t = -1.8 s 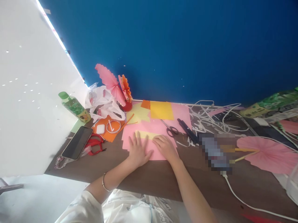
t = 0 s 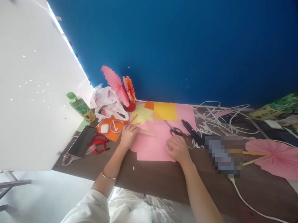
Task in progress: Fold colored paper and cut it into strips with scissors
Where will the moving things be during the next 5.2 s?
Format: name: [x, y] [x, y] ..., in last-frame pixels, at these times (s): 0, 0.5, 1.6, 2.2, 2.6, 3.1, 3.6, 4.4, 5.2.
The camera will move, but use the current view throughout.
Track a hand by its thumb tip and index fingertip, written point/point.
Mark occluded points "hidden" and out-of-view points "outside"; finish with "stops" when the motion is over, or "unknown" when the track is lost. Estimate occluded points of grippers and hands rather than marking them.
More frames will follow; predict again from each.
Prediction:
pale yellow folded paper strip: [146, 133] [153, 139] [163, 135] [153, 138] [153, 138] [152, 137] [151, 137] [153, 137] [154, 138]
left hand: [136, 131]/[140, 130] [149, 140]/[152, 139] [138, 132]/[141, 128] [146, 140]/[149, 140] [146, 140]/[146, 141] [144, 137]/[143, 138] [141, 135]/[140, 137] [148, 146]/[153, 146] [152, 149]/[154, 139]
right hand: [169, 142]/[168, 146] [159, 141]/[154, 141] [171, 138]/[166, 137] [159, 142]/[157, 143] [160, 141]/[157, 144] [159, 139]/[161, 141] [159, 138]/[163, 142] [159, 138]/[164, 143] [170, 137]/[166, 138]

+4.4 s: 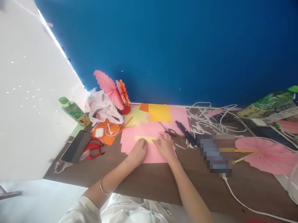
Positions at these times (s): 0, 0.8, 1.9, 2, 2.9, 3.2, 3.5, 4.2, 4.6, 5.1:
pale yellow folded paper strip: [148, 139] [149, 140] [148, 139] [147, 139] [149, 145] [149, 145] [149, 143] [149, 142] [150, 144] [152, 143]
left hand: [143, 148]/[148, 148] [148, 152]/[149, 141] [143, 142]/[146, 143] [143, 142]/[146, 142] [145, 144]/[149, 144] [143, 142]/[147, 143] [140, 139]/[144, 139] [145, 143]/[148, 142] [144, 144]/[144, 146] [141, 143]/[143, 144]
right hand: [154, 140]/[158, 144] [164, 139]/[161, 140] [153, 145]/[150, 144] [152, 145]/[149, 144] [153, 147]/[154, 152] [155, 146]/[155, 151] [157, 145]/[157, 150] [154, 144]/[149, 145] [156, 144]/[150, 145] [163, 141]/[158, 142]

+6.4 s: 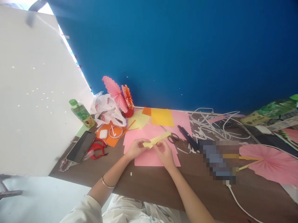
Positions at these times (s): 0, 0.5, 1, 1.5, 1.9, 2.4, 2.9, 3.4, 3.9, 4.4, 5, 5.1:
pale yellow folded paper strip: [157, 139] [157, 138] [156, 138] [155, 137] [159, 137] [160, 141] [160, 142] [160, 142] [154, 138] [147, 132] [144, 120] [143, 121]
black-handled scissors: [170, 135] [170, 135] [170, 135] [170, 135] [170, 135] [170, 135] [170, 135] [170, 135] [170, 137] [172, 135] [160, 140] [159, 140]
left hand: [150, 148]/[151, 142] [149, 145]/[151, 141] [150, 148]/[151, 141] [151, 148]/[153, 142] [151, 149]/[157, 144] [150, 149]/[153, 146] [150, 149]/[153, 146] [149, 149]/[152, 146] [146, 146]/[149, 144] [144, 143]/[146, 138] [147, 132]/[146, 127] [147, 132]/[146, 127]
right hand: [154, 145]/[157, 147] [156, 144]/[163, 147] [154, 144]/[160, 147] [155, 144]/[160, 140] [158, 142]/[159, 140] [164, 140]/[162, 140] [169, 138]/[170, 138] [170, 138]/[172, 138] [175, 138]/[175, 137] [176, 140]/[177, 138] [160, 146]/[163, 148] [160, 146]/[163, 149]

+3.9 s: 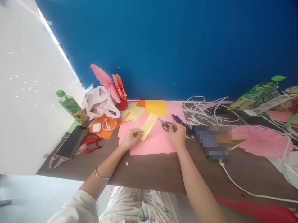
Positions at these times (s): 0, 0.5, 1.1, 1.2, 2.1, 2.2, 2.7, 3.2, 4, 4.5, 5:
pale yellow folded paper strip: [149, 126] [141, 121] [137, 109] [136, 110] [140, 111] stops
black-handled scissors: [164, 124] [166, 123] [154, 127] [154, 127] stops
left hand: [141, 135]/[144, 132] [139, 132]/[141, 127] [141, 120]/[140, 116] [141, 120]/[140, 116] [143, 123]/[143, 117] stops
right hand: [170, 125]/[169, 123] [171, 127]/[171, 125] [155, 133]/[158, 135] [154, 133]/[158, 136] [153, 130]/[155, 138] stops

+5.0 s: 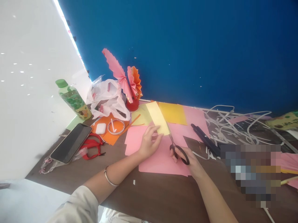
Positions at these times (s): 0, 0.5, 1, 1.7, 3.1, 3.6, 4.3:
pale yellow folded paper strip: [157, 118] [159, 119] [159, 119] [158, 119] [158, 117] [161, 121] [163, 121]
left hand: [162, 135]/[161, 127] [163, 136]/[162, 127] [162, 136]/[162, 127] [162, 135]/[162, 127] [161, 134]/[161, 126] [165, 138]/[165, 129] [165, 140]/[166, 131]

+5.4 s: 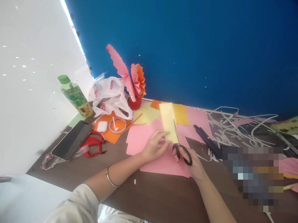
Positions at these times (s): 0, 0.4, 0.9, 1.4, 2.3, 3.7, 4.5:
pale yellow folded paper strip: [169, 123] [169, 122] [170, 124] [170, 124] [164, 129] [163, 129] [165, 132]
left hand: [170, 142]/[171, 132] [170, 142]/[171, 133] [171, 145]/[172, 134] [171, 144]/[172, 134] [166, 133]/[167, 135] [166, 133]/[167, 135] [167, 135]/[168, 138]

